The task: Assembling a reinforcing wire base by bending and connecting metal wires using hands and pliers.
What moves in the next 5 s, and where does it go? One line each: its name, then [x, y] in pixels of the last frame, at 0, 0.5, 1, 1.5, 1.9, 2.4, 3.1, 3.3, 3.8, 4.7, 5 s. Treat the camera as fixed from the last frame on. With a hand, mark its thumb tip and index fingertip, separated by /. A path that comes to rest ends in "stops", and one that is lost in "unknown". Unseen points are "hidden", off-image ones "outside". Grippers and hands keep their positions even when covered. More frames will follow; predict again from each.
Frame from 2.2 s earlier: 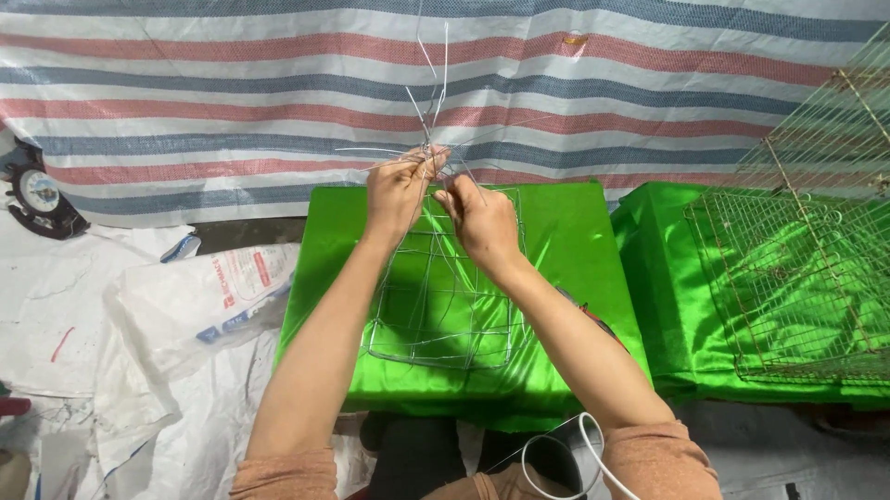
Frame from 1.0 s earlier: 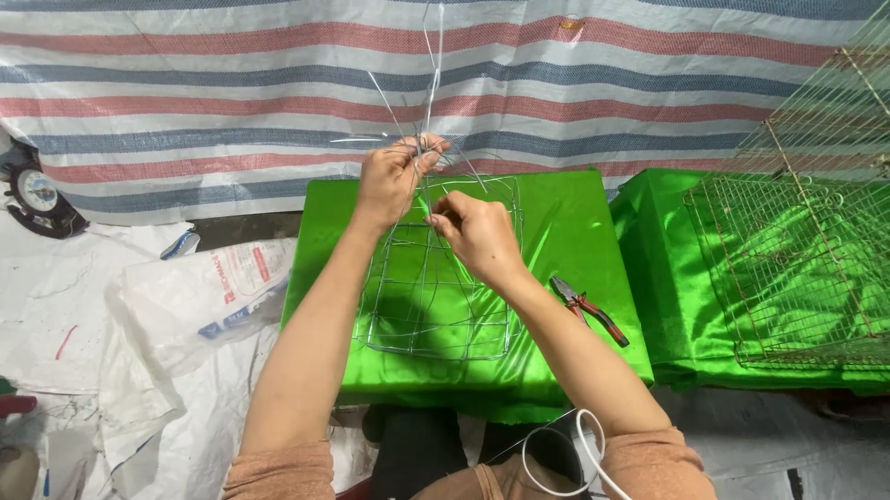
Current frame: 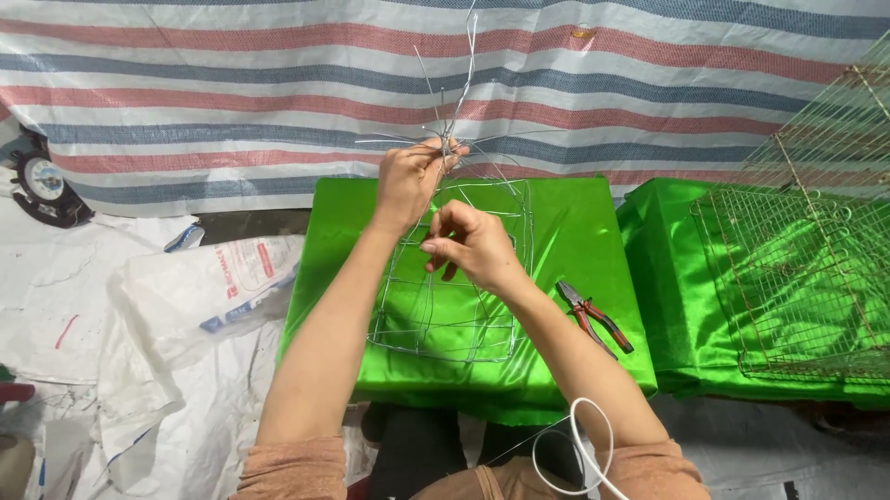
left hand: [457, 155]/[463, 155] [451, 148]/[457, 149] [448, 146]/[465, 141] [452, 184]/[457, 151] [454, 157]/[455, 158] [461, 171]/[461, 166] [463, 168]/[469, 162] [458, 162]/[461, 161] [444, 163]/[463, 149] [473, 162]/[478, 161] [420, 146]/[421, 137]
right hand: [424, 247]/[429, 239] [423, 215]/[476, 151] [426, 191]/[455, 149] [427, 193]/[448, 155] [437, 217]/[475, 167] [377, 266]/[396, 245] [414, 228]/[518, 146] [414, 218]/[514, 157] [413, 217]/[448, 140] [520, 194]/[527, 146] [559, 242]/[553, 222]

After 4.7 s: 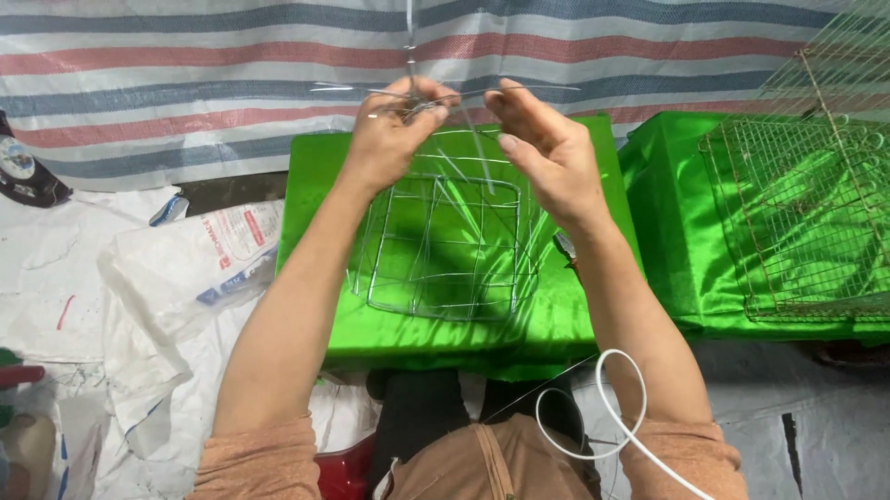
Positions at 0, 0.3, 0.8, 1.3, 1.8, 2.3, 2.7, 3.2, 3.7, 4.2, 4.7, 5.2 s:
silver wire cage frame: [439, 204] [417, 194] [423, 193] [423, 196] [424, 195] [432, 195] [432, 196] [435, 192] [414, 185] [412, 186] [414, 188] [401, 179]
left hand: [446, 108]/[451, 107] [383, 93]/[382, 82] [401, 109]/[393, 100] [404, 105]/[397, 104] [406, 100]/[399, 103] [414, 105]/[412, 92] [422, 101]/[411, 96] [419, 90]/[409, 90] [382, 73]/[362, 77] [392, 77]/[366, 78] [396, 109]/[372, 97] [368, 84]/[349, 57]
right hand: [500, 142]/[505, 84] [548, 195]/[541, 172] [421, 164]/[421, 148] [434, 143]/[430, 156] [411, 137]/[412, 161] [423, 148]/[405, 146] [414, 213]/[426, 177] [392, 211]/[380, 183] [453, 291]/[450, 279] [434, 284]/[425, 284] [428, 289]/[423, 301] [472, 251]/[456, 241]

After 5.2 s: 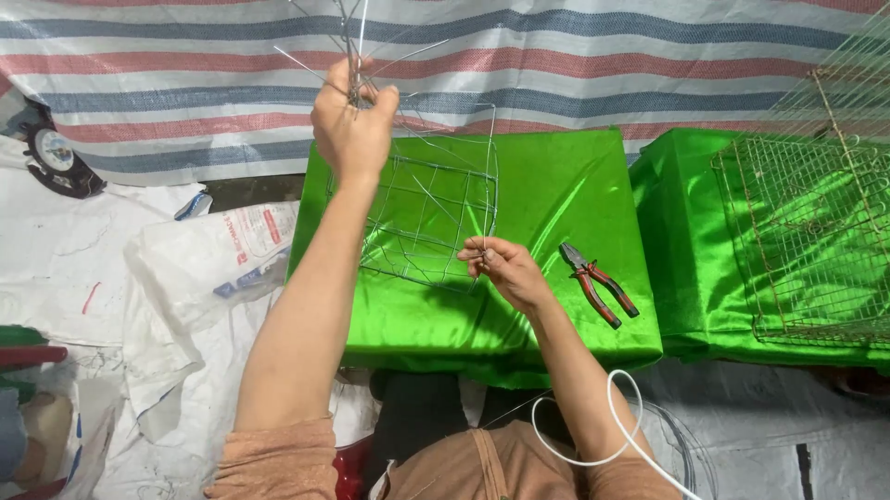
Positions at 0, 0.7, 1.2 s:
left hand: [388, 89]/[370, 64] [383, 74]/[385, 67] [397, 80]/[393, 84]
right hand: [480, 254]/[465, 244] [483, 241]/[469, 243] [484, 245]/[488, 219]

